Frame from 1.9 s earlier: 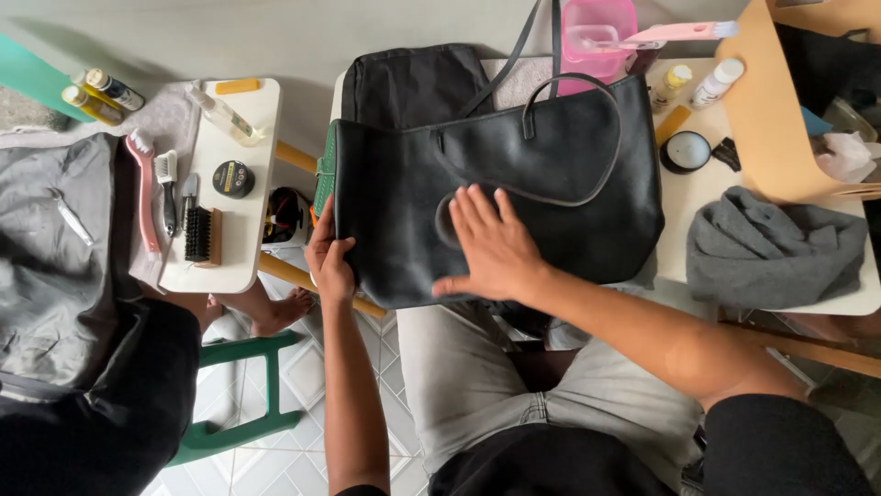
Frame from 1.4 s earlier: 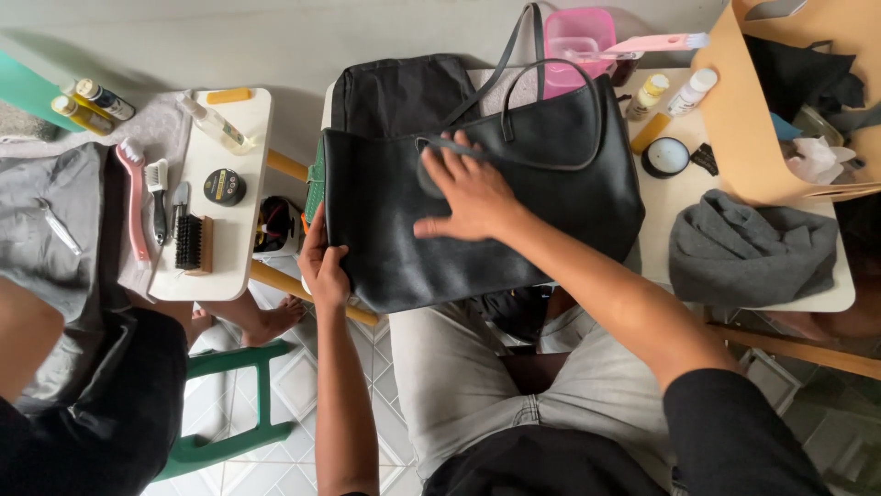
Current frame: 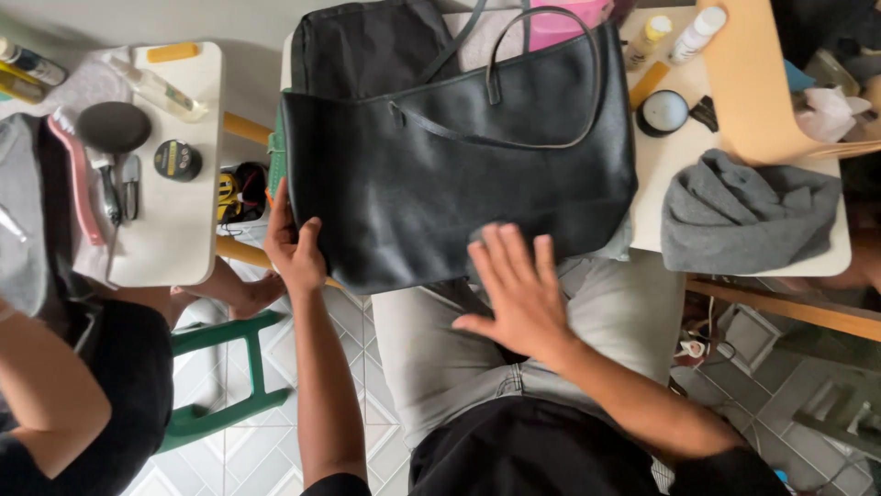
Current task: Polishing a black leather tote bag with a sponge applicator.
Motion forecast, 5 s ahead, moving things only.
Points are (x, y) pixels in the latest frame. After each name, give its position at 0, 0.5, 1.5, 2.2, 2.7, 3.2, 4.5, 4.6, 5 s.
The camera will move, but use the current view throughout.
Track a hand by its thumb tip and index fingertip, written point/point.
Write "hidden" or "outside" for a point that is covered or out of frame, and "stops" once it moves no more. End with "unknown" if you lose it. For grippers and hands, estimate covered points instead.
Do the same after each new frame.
black leather tote bag: (461, 168) (454, 170) (458, 171) (455, 172) (450, 173) (447, 181) (454, 173) stops
round dark gray sponge applicator: (497, 254) (542, 213) (480, 194) (546, 97) (533, 157) (516, 173) (521, 246) (573, 228) (423, 252)
right hand: (453, 322)/(474, 242) (477, 284)/(522, 192) (457, 237)/(446, 171) (493, 164)/(528, 84) (505, 248)/(508, 170) (494, 249)/(497, 168) (496, 301)/(506, 238) (536, 277)/(561, 215) (413, 347)/(394, 253)

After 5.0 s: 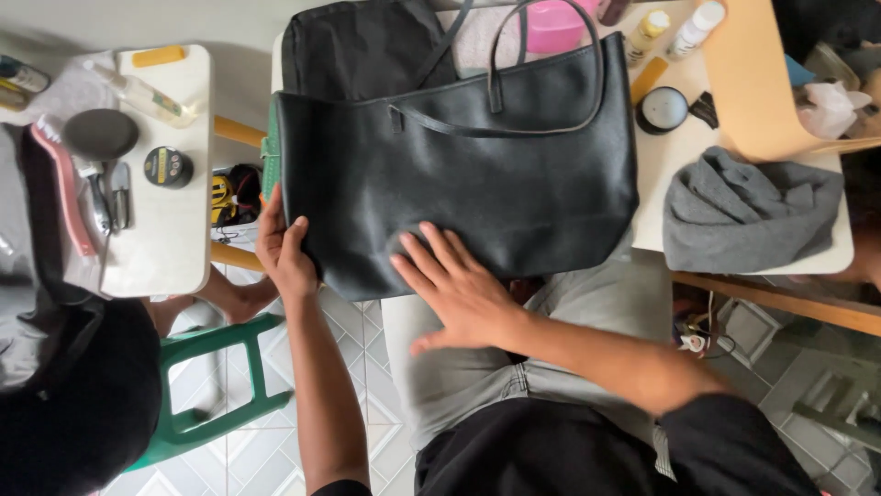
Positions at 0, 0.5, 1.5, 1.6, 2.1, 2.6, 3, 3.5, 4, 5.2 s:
round dark gray sponge applicator: (424, 258) (351, 176) (302, 154) (314, 198) (416, 226) (381, 179) (459, 161) (425, 196) (602, 218) (587, 160)
left hand: (302, 220)/(274, 187) (307, 217)/(278, 186) (283, 210)/(272, 185) (261, 213)/(275, 183) (308, 210)/(277, 180) stops
right hand: (416, 354)/(395, 259) (331, 242)/(330, 158) (304, 184)/(285, 144) (325, 220)/(298, 188) (433, 236)/(397, 220) (387, 191)/(361, 168) (467, 177)/(442, 166) (441, 213)/(403, 200) (608, 243)/(584, 216) (585, 178)/(575, 148)

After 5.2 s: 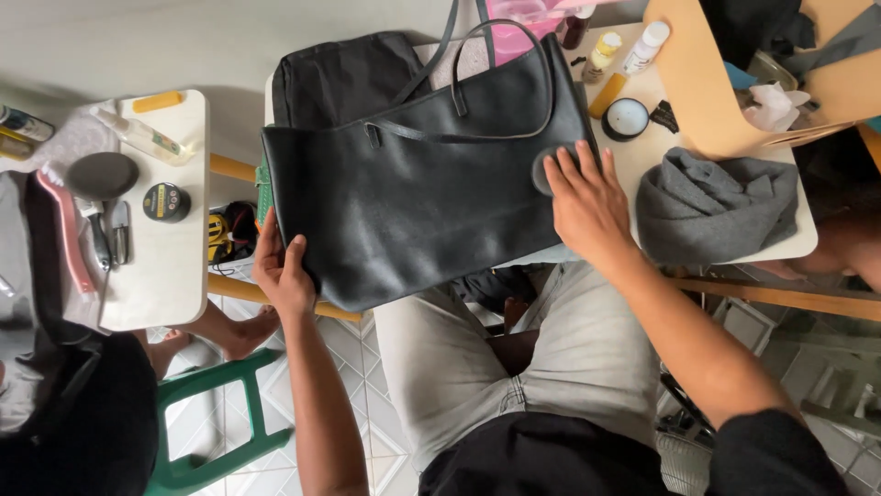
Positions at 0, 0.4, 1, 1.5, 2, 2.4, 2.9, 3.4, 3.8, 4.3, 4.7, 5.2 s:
black leather tote bag: (429, 186) (439, 190) (447, 205) (449, 202) (453, 197) (454, 197) (439, 199) (436, 199) (437, 201) (439, 201) stops
round dark gray sponge applicator: (559, 171) (504, 130) (516, 189) (438, 204) (502, 258) (354, 293) (615, 239) (517, 310) (551, 210) (494, 168) (393, 204) (436, 183)
right hand: (559, 187)/(547, 160) (504, 150)/(492, 122) (512, 210)/(501, 180) (443, 226)/(415, 202) (508, 280)/(486, 264) (363, 307)/(330, 304) (638, 252)/(611, 232) (536, 330)/(514, 304) (539, 232)/(527, 208) (506, 192)/(474, 166) (403, 222)/(373, 203) (454, 198)/(420, 182)

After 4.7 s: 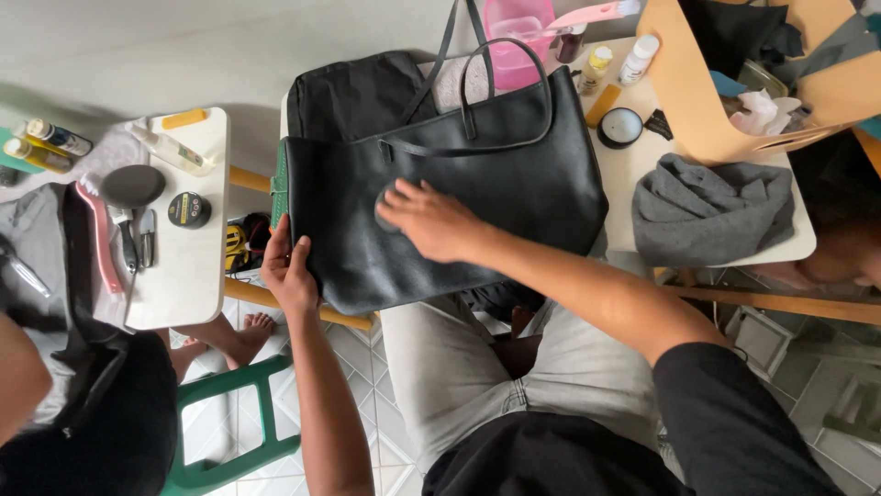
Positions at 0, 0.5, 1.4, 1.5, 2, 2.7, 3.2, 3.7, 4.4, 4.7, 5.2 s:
round dark gray sponge applicator: (399, 207) (440, 187) (357, 172) (342, 172) (350, 282) (369, 180) (432, 181) (461, 229) (523, 124) (490, 164) (598, 145)
left hand: (304, 238)/(282, 218) (307, 239)/(287, 217) (308, 237)/(285, 216) (302, 234)/(285, 215) (248, 259)/(290, 215) (312, 242)/(286, 211) stops
right hand: (409, 223)/(380, 206) (457, 201)/(425, 186) (368, 185)/(344, 167) (345, 184)/(329, 162) (363, 288)/(333, 294) (377, 197)/(353, 180) (445, 193)/(416, 178) (476, 250)/(446, 230) (529, 142)/(513, 115) (493, 183)/(471, 162) (604, 163)/(576, 147)

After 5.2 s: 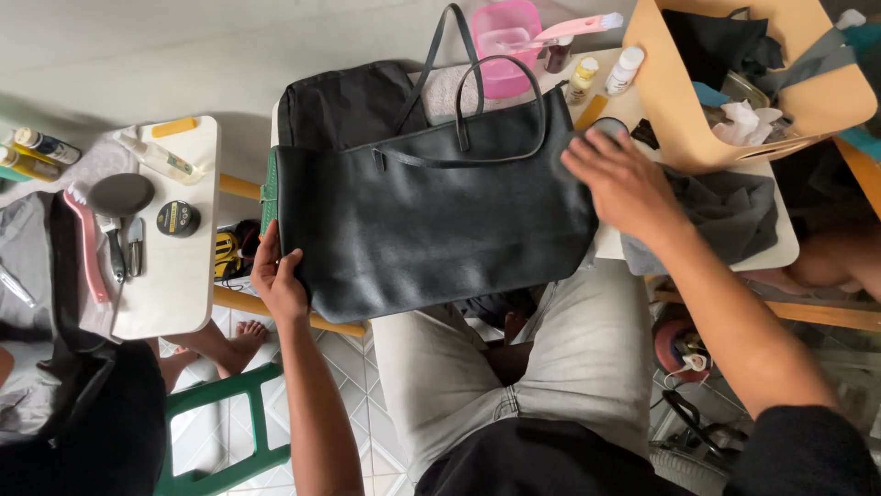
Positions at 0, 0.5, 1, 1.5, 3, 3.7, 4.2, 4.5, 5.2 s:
round dark gray sponge applicator: (582, 154) (551, 258) (512, 261) (538, 214) (471, 283) (418, 320) (536, 260) (463, 345) (602, 143)
left hand: (297, 253)/(273, 223) (294, 254)/(269, 224) (293, 253)/(268, 223) (294, 252)/(268, 222) (293, 254)/(269, 225) (291, 255)/(266, 226) (293, 256)/(268, 226) (285, 256)/(256, 233) (471, 304)/(483, 236)
right hand: (589, 172)/(561, 156) (576, 273)/(557, 248) (517, 277)/(493, 263) (534, 233)/(524, 213) (481, 296)/(460, 293) (426, 335)/(398, 331) (536, 273)/(520, 261) (486, 348)/(459, 334) (606, 160)/(589, 139)

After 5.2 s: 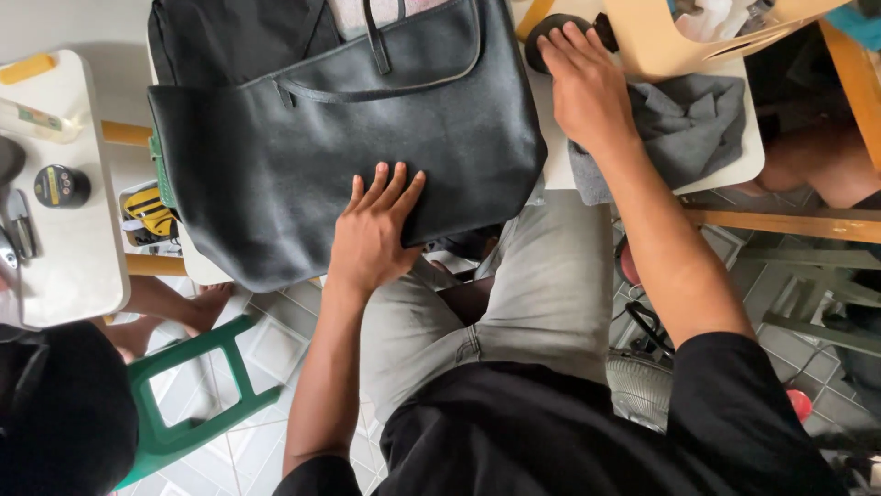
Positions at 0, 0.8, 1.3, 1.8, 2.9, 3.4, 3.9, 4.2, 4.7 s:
black leather tote bag: (351, 149) (343, 134) (338, 122) (350, 122) (352, 121) (352, 124) (352, 127) (348, 129) (271, 60)
round dark gray sponge applicator: (556, 43) (566, 21) (573, 56) (418, 170) (427, 178) (419, 223) (582, 45) (632, 124) (646, 182)
left hand: (418, 251)/(420, 174) (409, 180)/(350, 169) (401, 148)/(351, 126) (393, 152)/(397, 148) (380, 141)/(382, 139) (378, 141)/(388, 136) (376, 142)/(389, 136) (379, 147)/(391, 140) (146, 145)/(130, 118)
right hand: (561, 65)/(541, 39) (583, 51)/(575, 11) (583, 90)/(592, 43) (422, 194)/(397, 185) (437, 194)/(414, 184) (437, 234)/(409, 222) (598, 70)/(586, 30) (647, 136)/(654, 99) (654, 194)/(664, 161)

